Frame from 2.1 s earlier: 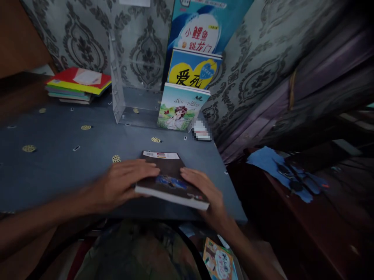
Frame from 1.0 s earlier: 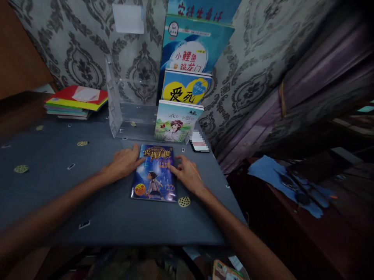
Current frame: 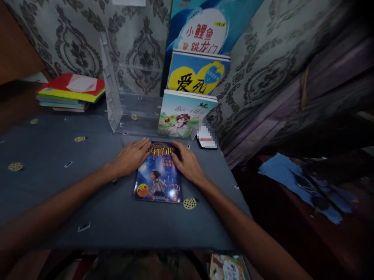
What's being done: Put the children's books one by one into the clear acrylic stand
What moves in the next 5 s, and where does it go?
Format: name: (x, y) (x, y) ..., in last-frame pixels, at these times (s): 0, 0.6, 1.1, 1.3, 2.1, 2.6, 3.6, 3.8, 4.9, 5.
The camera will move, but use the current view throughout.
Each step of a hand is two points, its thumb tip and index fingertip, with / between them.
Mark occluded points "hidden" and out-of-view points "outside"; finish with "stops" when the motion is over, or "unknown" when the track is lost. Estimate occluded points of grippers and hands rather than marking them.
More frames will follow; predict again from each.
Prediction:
dark blue Charlie IX book: (158, 170) (159, 169) (154, 171) (146, 171) (149, 168) (147, 169) (149, 163) stops
left hand: (149, 152)/(152, 144) (149, 152)/(152, 144) (148, 150)/(152, 143) (153, 150)/(155, 147) (168, 163)/(162, 163) (168, 165)/(163, 162) (159, 194)/(163, 175) (159, 193)/(162, 176) (141, 153)/(139, 146) (142, 156)/(141, 151)
right hand: (172, 153)/(169, 143) (166, 189)/(167, 158) (159, 218)/(160, 178) (156, 224)/(152, 188) (189, 156)/(188, 144) (185, 158)/(180, 145) (163, 159)/(164, 141) (160, 175)/(162, 149) (159, 197)/(161, 155) (160, 198)/(162, 154)

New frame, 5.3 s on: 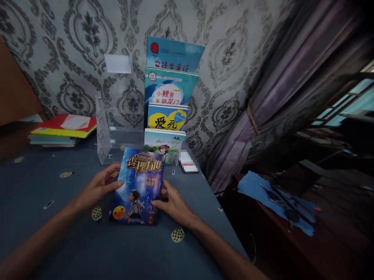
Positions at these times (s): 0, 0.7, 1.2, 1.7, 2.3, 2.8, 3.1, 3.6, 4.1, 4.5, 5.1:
dark blue Charlie IX book: (139, 187) (162, 147) (166, 143) (165, 143) (162, 147) stops
red hide-and-seek picture book: (69, 123) (69, 123) (69, 123) (69, 123) (69, 123) (69, 123) (69, 123) (69, 123) (70, 121) (71, 122) (58, 137)
left hand: (126, 180)/(131, 167) (143, 150)/(141, 147) (148, 146)/(147, 142) (149, 146)/(147, 144) (147, 149)/(143, 148) (146, 149)/(145, 149) (147, 150)/(145, 148) (83, 132)/(80, 129) (89, 135)/(88, 130) (82, 131)/(84, 129) (46, 154)/(60, 146)
right hand: (150, 201)/(152, 178) (174, 158)/(175, 153) (175, 151)/(175, 144) (174, 152)/(175, 146) (174, 153)/(172, 146) (174, 155)/(172, 146) (174, 155)/(172, 147) (172, 171)/(172, 159) (169, 179)/(165, 173) (168, 178)/(165, 174) (166, 180)/(163, 179)

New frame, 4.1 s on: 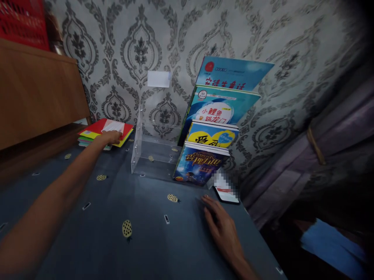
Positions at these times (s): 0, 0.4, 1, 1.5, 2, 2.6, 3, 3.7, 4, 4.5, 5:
red hide-and-seek picture book: (109, 128) (109, 128) (98, 142) (95, 193) (148, 246) (174, 237) (171, 235) (172, 232) (175, 233) (177, 232) (174, 233)
left hand: (122, 142)/(122, 137) (117, 137)/(118, 136) (88, 157)/(99, 150) (60, 226)/(90, 211) outside/(136, 279) (150, 219)/(159, 219) (154, 203)/(163, 198) (172, 216)/(180, 208) (179, 248)/(200, 251) outside (161, 197)/(164, 191)
right hand: (205, 208)/(198, 199) (203, 207)/(197, 200) (201, 209)/(195, 204) (199, 211)/(192, 207) (180, 227)/(170, 217) (159, 215)/(150, 198) (163, 206)/(161, 190) (191, 208)/(185, 192) (191, 208)/(185, 192) (190, 209)/(184, 194) (174, 225)/(166, 215)

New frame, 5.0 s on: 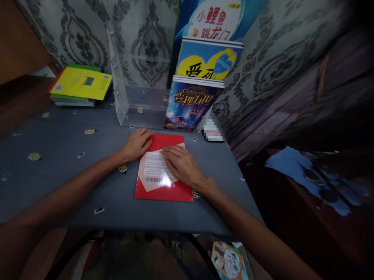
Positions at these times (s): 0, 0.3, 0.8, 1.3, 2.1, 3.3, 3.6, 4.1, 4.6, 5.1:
red hide-and-seek picture book: (164, 165) (163, 165) (163, 165) (163, 166) (164, 167) (158, 123) (157, 125) (163, 125) (145, 150) (142, 149)
left hand: (152, 141)/(156, 137) (150, 143)/(154, 138) (150, 143)/(153, 139) (145, 151)/(151, 147) (139, 162)/(155, 164) (135, 121)/(137, 120) (137, 126)/(139, 127) (153, 105)/(153, 103) (175, 110)/(168, 112) (181, 109)/(172, 113)
right hand: (164, 159)/(158, 154) (140, 181)/(134, 174) (140, 196)/(134, 184) (179, 175)/(173, 165) (187, 172)/(178, 162) (185, 130)/(181, 125) (185, 132)/(180, 127) (189, 136)/(183, 137) (184, 146)/(176, 144) (180, 147)/(173, 146)

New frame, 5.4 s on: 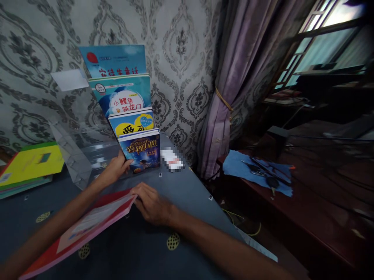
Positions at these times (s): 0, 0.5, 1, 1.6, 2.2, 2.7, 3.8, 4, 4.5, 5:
red hide-and-seek picture book: (91, 225) (91, 222) (91, 221) (90, 219) (101, 202) (100, 181) (30, 77) (29, 75) (47, 76) (61, 92)
left hand: (134, 160)/(130, 159) (132, 160)/(127, 158) (130, 156)/(119, 152) (136, 157)/(131, 158) (97, 184)/(108, 176) (76, 198)/(95, 186) (14, 93)/(25, 84) (15, 92)/(27, 84) (31, 90)/(43, 87) (47, 97)/(57, 101)
right hand: (133, 200)/(128, 200) (133, 199)/(128, 199) (134, 198)/(126, 197) (134, 198)/(128, 198) (137, 189)/(133, 194) (121, 176)/(122, 177) (71, 81)/(73, 82) (71, 80)/(73, 82) (70, 63)/(67, 53) (68, 55)/(62, 46)

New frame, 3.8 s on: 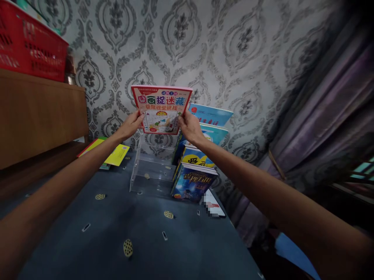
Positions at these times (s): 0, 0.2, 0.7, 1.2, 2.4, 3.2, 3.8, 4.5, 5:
red hide-and-seek picture book: (161, 110) (161, 109) (166, 110) (164, 119) (164, 123) stops
yellow book with red spine: (110, 152) (110, 152) (110, 152) (110, 152) (110, 152) (105, 152) (103, 159) (87, 197) (101, 239)
left hand: (146, 114)/(149, 109) (146, 113)/(148, 109) (150, 113)/(152, 112) (151, 117)/(152, 121) (148, 121)/(149, 125) (119, 166)/(117, 156) (104, 173)/(107, 167) (71, 228)/(87, 211) outside/(100, 258)
right hand: (178, 117)/(176, 117) (178, 116)/(177, 117) (182, 107)/(182, 101) (183, 103)/(181, 97) (181, 111)/(178, 102) (174, 158)/(161, 147) (168, 220)/(156, 216) (163, 232)/(153, 231) (160, 235)/(150, 233)

